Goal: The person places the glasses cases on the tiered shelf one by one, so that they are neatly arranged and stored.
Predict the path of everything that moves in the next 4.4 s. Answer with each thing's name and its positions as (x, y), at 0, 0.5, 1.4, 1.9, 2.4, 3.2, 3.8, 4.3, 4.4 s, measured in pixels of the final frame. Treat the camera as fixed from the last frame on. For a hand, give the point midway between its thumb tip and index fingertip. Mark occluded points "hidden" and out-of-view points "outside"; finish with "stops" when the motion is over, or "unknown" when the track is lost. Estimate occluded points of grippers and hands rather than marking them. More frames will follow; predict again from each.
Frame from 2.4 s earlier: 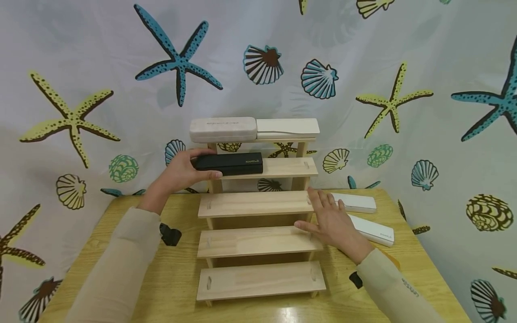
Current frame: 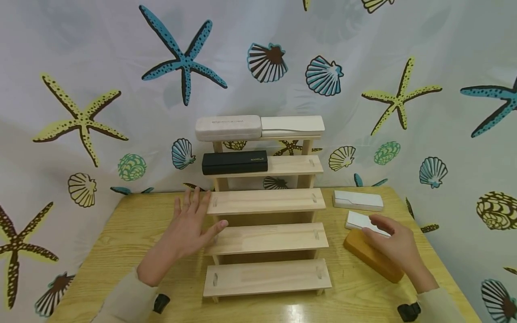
orange glasses case: (372, 256) (372, 256) (373, 252) (372, 251) (375, 239) (367, 197) (350, 177) (331, 166) (329, 165)
right hand: (342, 216) (352, 235) (354, 245) (354, 243) (355, 233) (350, 195) (334, 176) (317, 167) (314, 166)

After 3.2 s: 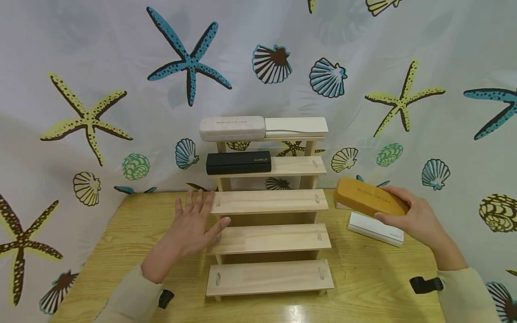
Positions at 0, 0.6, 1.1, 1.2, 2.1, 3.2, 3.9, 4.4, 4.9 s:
orange glasses case: (370, 198) (353, 178) (334, 167) (332, 166) (315, 163) (304, 161) stops
right hand: (353, 196) (337, 177) (320, 168) (318, 167) (302, 161) (295, 159) stops

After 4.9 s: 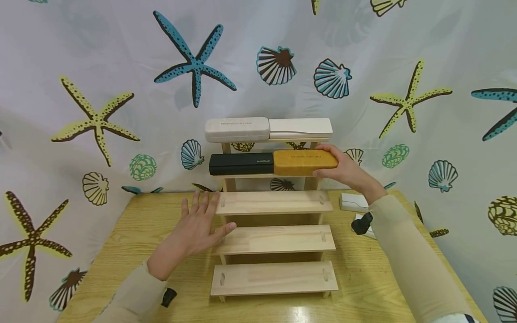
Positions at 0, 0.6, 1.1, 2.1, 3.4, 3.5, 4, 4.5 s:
white glasses case with logo: (371, 231) (371, 231) (371, 231) (371, 231) (382, 230) stops
right hand: (296, 161) (303, 158) (326, 168) (370, 215) (371, 227) (371, 227) (369, 228) (363, 229)

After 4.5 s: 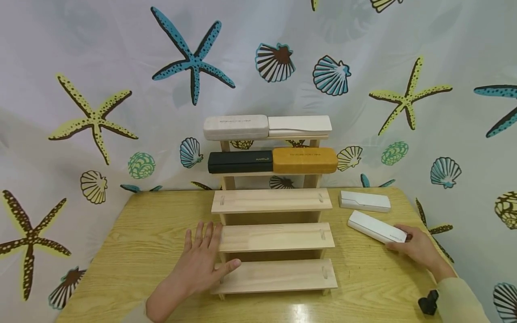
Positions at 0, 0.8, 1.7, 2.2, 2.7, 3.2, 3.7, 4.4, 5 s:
white glasses case with logo: (377, 228) (378, 220) (375, 206) (365, 204) (344, 201) (321, 199) (300, 198) (277, 198) (260, 198)
right hand: (362, 227) (364, 219) (363, 206) (355, 204) (335, 200) (316, 199) (298, 196) (278, 196) (262, 196)

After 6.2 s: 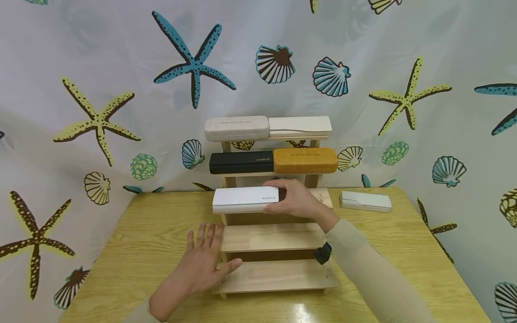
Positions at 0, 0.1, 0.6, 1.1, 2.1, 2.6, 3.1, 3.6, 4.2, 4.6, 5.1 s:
white glasses case with wavy flap: (366, 201) (366, 201) (366, 201) (366, 201) (366, 201) (366, 201) (366, 201) (366, 201) (366, 201) (356, 199) (355, 200)
right hand: (249, 195) (248, 194) (248, 193) (248, 193) (276, 192) (318, 186) (339, 188) (356, 192) (363, 197) stops

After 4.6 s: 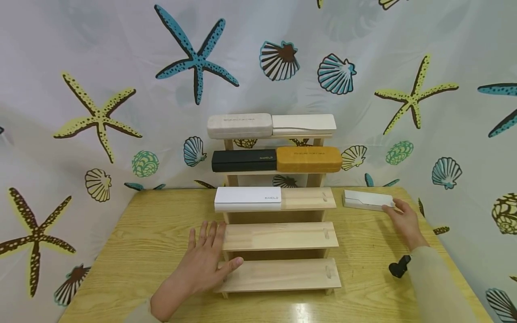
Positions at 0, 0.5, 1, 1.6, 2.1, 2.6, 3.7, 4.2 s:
right hand: (363, 198) (363, 198) (361, 197) (354, 199) (354, 202) (347, 207) (352, 202) (361, 202)

